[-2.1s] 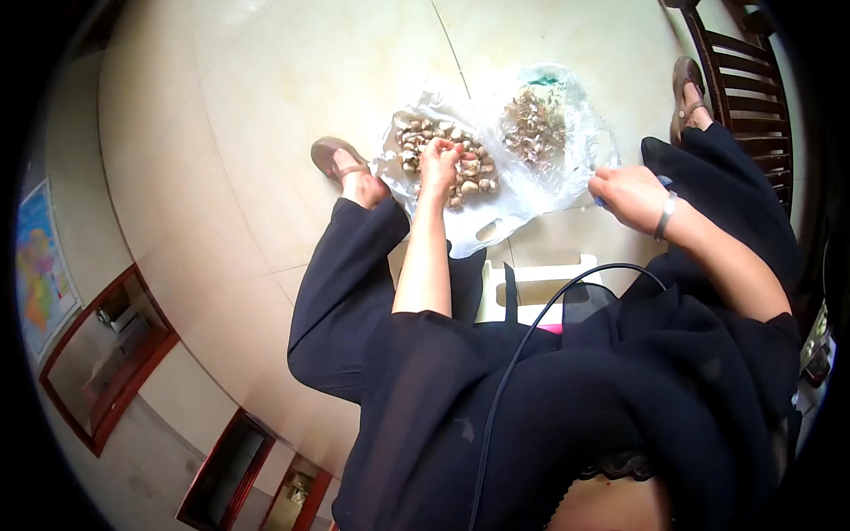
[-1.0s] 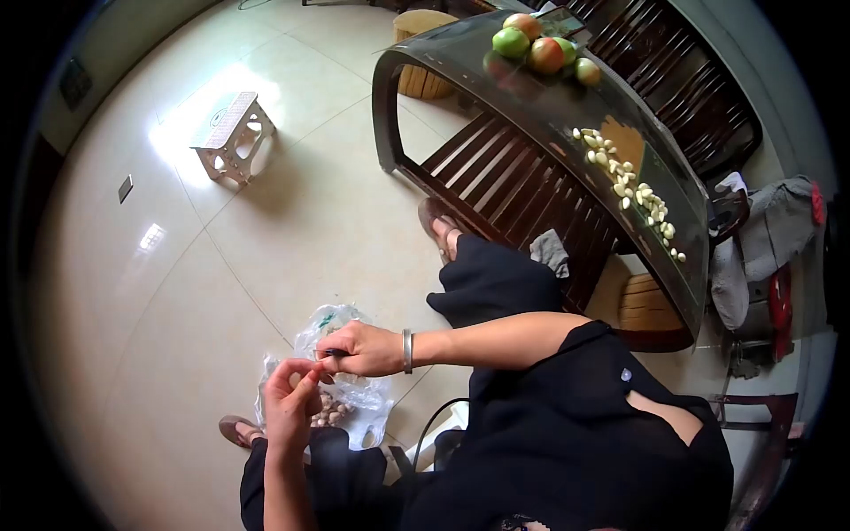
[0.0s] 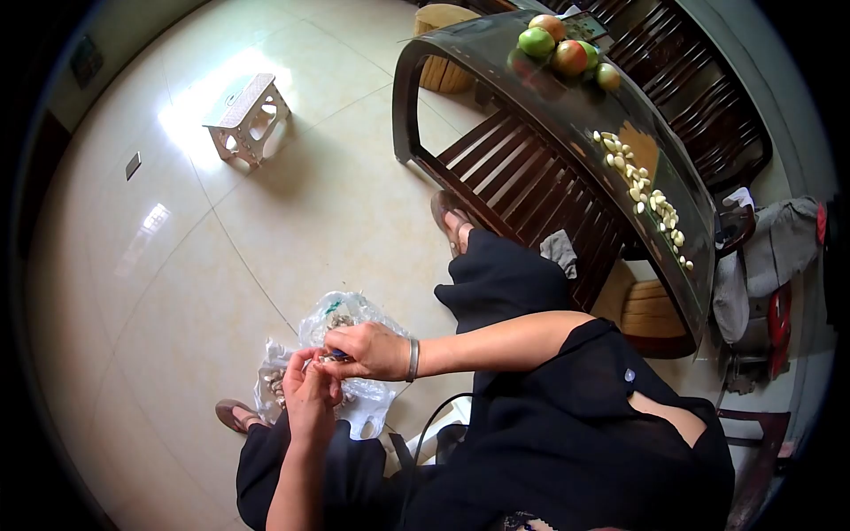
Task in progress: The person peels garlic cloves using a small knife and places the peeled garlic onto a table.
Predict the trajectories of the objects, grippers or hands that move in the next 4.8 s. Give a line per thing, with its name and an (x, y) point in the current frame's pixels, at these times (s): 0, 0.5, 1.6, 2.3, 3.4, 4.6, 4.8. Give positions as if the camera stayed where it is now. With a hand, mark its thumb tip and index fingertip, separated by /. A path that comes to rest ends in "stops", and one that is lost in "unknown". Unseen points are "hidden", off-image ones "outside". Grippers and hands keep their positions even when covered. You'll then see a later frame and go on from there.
small knife with dark blue handle: (336, 356) (337, 359) (347, 348) (341, 349) (322, 346) stops
left hand: (315, 357)/(319, 356) (322, 364)/(321, 358) (308, 361)/(316, 357) (305, 361)/(310, 346) (289, 362)/(297, 354) (306, 365)/(315, 348) (303, 364)/(309, 350)
right hand: (327, 370)/(340, 354) (332, 368)/(335, 355) (339, 358)/(344, 348) (336, 360)/(349, 351) (327, 366)/(327, 350) stops

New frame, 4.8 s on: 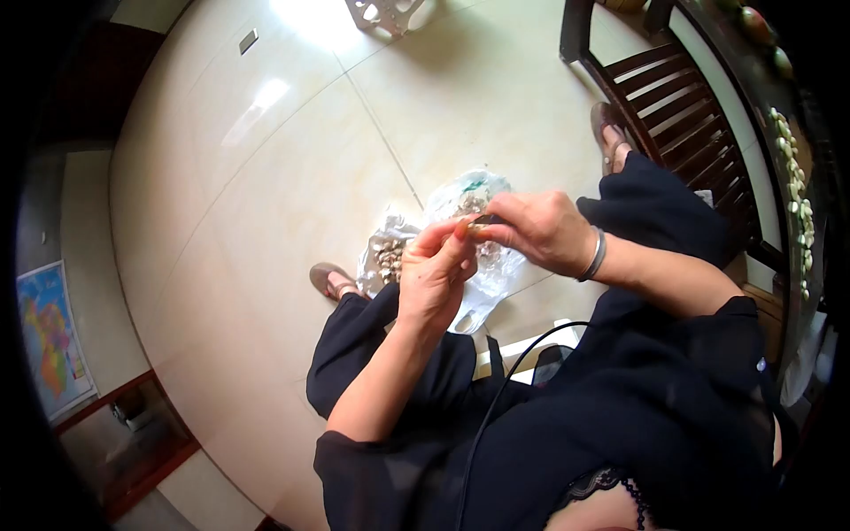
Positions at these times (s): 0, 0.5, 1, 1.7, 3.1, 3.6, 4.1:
small knife with dark blue handle: (487, 219) (493, 206) (489, 200) (477, 196) (479, 192) (481, 204) (483, 216)
garlic clove: (471, 230) (474, 215) (468, 206) (461, 202) (463, 203) (474, 208) (456, 206)
left hand: (457, 235)/(468, 219) (462, 222)/(474, 209) (457, 215)/(470, 202) (455, 203)/(465, 199) (463, 202)/(471, 190) (471, 209)/(480, 193) (445, 211)/(449, 195)
right hand: (482, 237)/(500, 220) (489, 222)/(504, 208) (487, 214)/(502, 205) (480, 209)/(491, 210) (485, 203)/(492, 210) (490, 203)/(504, 198) (481, 228)/(500, 212)

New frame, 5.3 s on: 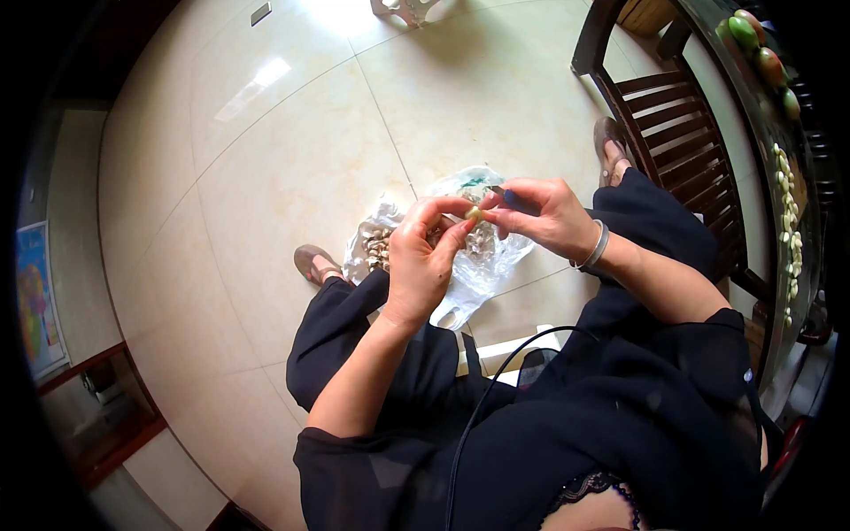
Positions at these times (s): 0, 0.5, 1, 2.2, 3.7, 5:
small knife with dark blue handle: (511, 199) (512, 201) (506, 202) (511, 198) (677, 98) (519, 189)
left hand: (469, 225)/(468, 212) (475, 228)/(476, 211) (462, 220)/(463, 209) (471, 212)/(476, 206) (487, 212)/(498, 205) (477, 211)/(495, 204)
right hand: (494, 217)/(490, 211) (498, 217)/(496, 217) (489, 220)/(485, 218) (506, 221)/(509, 210) (653, 88)/(660, 85) (515, 200)/(513, 196)

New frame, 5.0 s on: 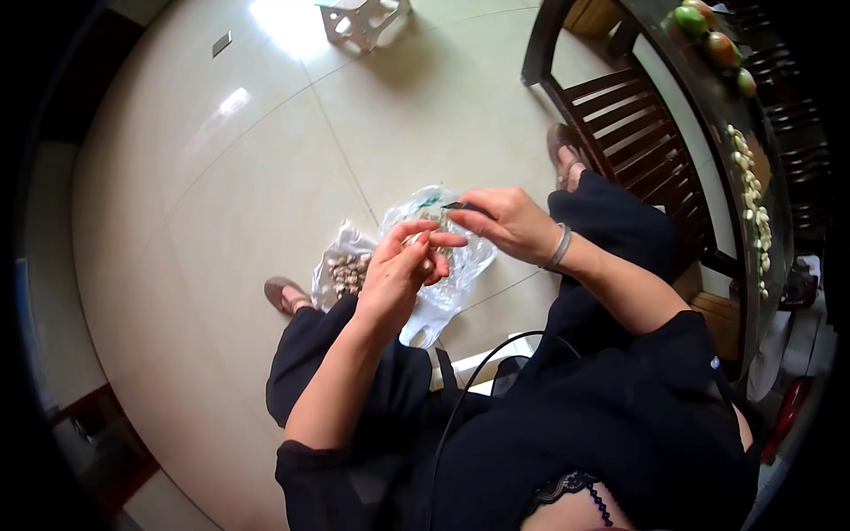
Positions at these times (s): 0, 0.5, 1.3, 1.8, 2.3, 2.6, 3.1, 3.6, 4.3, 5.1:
small knife with dark blue handle: (464, 207) (468, 219) (453, 240) (454, 241) (453, 239) (451, 240) (447, 239) (449, 228) (450, 232) (447, 223)
left hand: (424, 233)/(442, 223) (420, 235)/(438, 229) (422, 241)/(434, 240) (428, 241)/(439, 243) (429, 240)/(439, 241) (430, 242)/(439, 241) (429, 241)/(439, 235) (431, 240)/(443, 229) (422, 236)/(429, 223) (419, 236)/(421, 223)
right hand: (459, 218)/(459, 214) (455, 235)/(463, 226) (446, 258)/(457, 237) (445, 258)/(460, 237) (447, 256)/(460, 233) (443, 258)/(462, 233) (444, 254)/(469, 238) (444, 245)/(467, 232) (442, 246)/(466, 234) (443, 240)/(462, 227)

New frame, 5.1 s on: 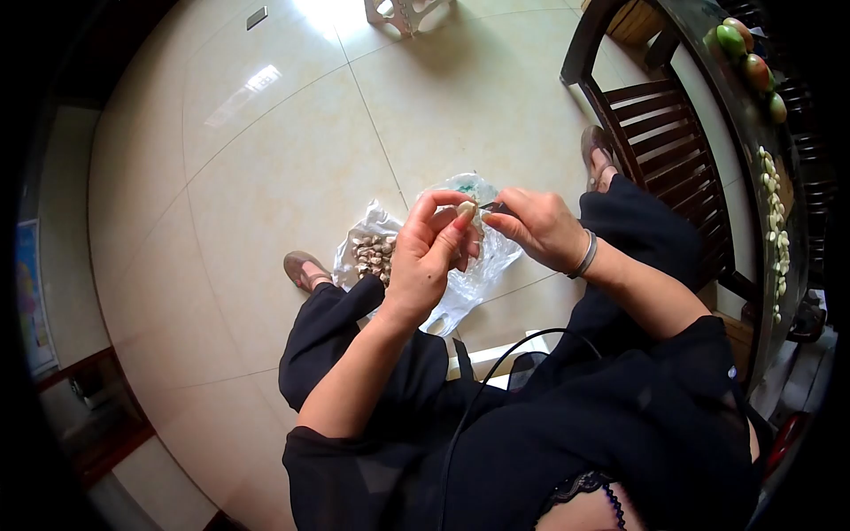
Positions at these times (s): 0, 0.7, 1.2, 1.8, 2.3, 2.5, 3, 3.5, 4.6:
small knife with dark blue handle: (493, 207) (494, 209) (496, 220) (495, 211) (510, 207) (511, 207) (509, 206) (519, 196) (495, 205)
garlic clove: (466, 208) (481, 214) (476, 216) (465, 210) (477, 218) (478, 216) (481, 220) (482, 219) (463, 196)
left hand: (467, 215)/(469, 203) (470, 228)/(478, 206) (469, 215)/(473, 209) (454, 215)/(459, 202) (465, 222)/(466, 213) (466, 220)/(466, 208) (472, 223)/(472, 212) (470, 221)/(477, 210) (450, 198)/(466, 190)
right hand: (489, 223)/(506, 213) (494, 224)/(504, 220) (488, 238)/(511, 228) (484, 249)/(497, 225) (495, 221)/(491, 215) (496, 221)/(490, 216) (496, 222)/(494, 211) (500, 219)/(495, 216) (486, 220)/(495, 214)

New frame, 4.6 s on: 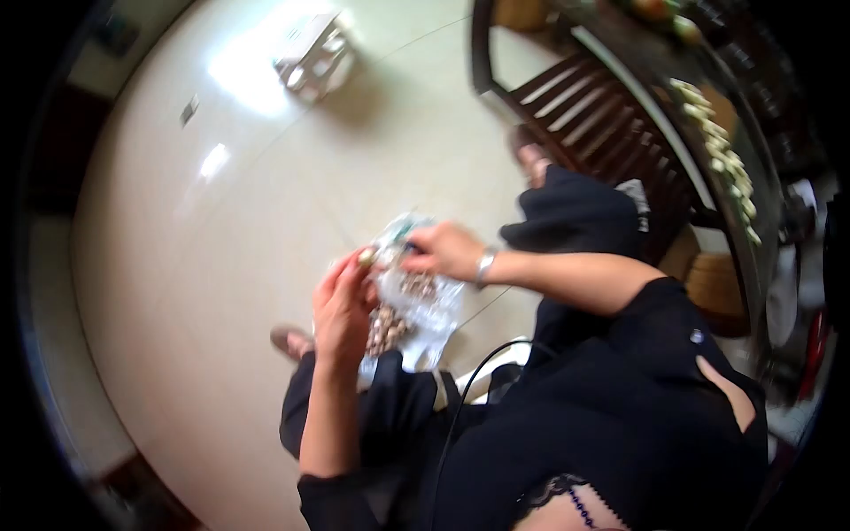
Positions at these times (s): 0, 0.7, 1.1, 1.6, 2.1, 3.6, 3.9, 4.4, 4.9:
small knife with dark blue handle: (412, 247) hidden hidden hidden (404, 265) (399, 285) (399, 288) (403, 292) (396, 280)
garlic clove: (365, 256) (722, 121) (722, 121) hidden hidden hidden hidden hidden hidden
garlic clove: hidden hidden hidden (361, 267) (361, 280) (387, 298) (389, 300) (390, 298) (382, 288)
left hand: (355, 261)/(372, 248) (725, 141)/(718, 133) (654, 97)/(648, 95) (359, 269)/(364, 256) (359, 292)/(361, 265) (386, 305)/(385, 284) (386, 309)/(384, 285) (385, 311)/(387, 286) (377, 300)/(383, 279)

